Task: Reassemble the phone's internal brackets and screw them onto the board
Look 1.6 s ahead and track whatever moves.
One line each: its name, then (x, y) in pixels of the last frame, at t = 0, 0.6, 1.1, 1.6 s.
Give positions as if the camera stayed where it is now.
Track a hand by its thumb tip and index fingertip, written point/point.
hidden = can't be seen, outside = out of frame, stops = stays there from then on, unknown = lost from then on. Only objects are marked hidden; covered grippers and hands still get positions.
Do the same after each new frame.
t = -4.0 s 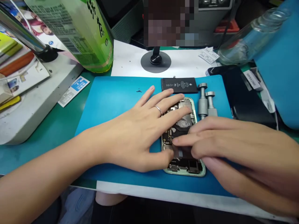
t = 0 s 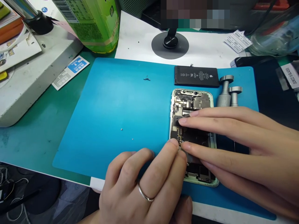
left hand: (173, 182)/(184, 151) (168, 186)/(177, 174) (161, 190)/(175, 182) (164, 188)/(175, 177)
right hand: (208, 151)/(184, 145) (218, 160)/(200, 157) (211, 155)/(207, 158) (207, 155)/(197, 154)

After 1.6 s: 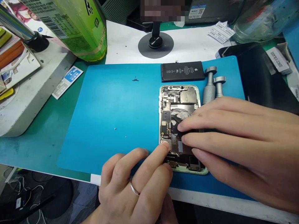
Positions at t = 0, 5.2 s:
right hand: (193, 144)/(184, 144) (213, 140)/(193, 132)

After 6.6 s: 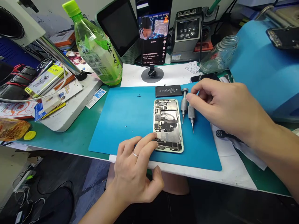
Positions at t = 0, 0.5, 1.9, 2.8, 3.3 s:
left hand: (154, 162)/(157, 144) (155, 165)/(158, 146) (119, 136)/(124, 137) (122, 124)/(125, 128) (122, 125)/(122, 130)
right hand: (188, 95)/(190, 98) (186, 102)/(193, 99) (192, 108)/(189, 93) (192, 108)/(193, 96) (190, 104)/(184, 87)

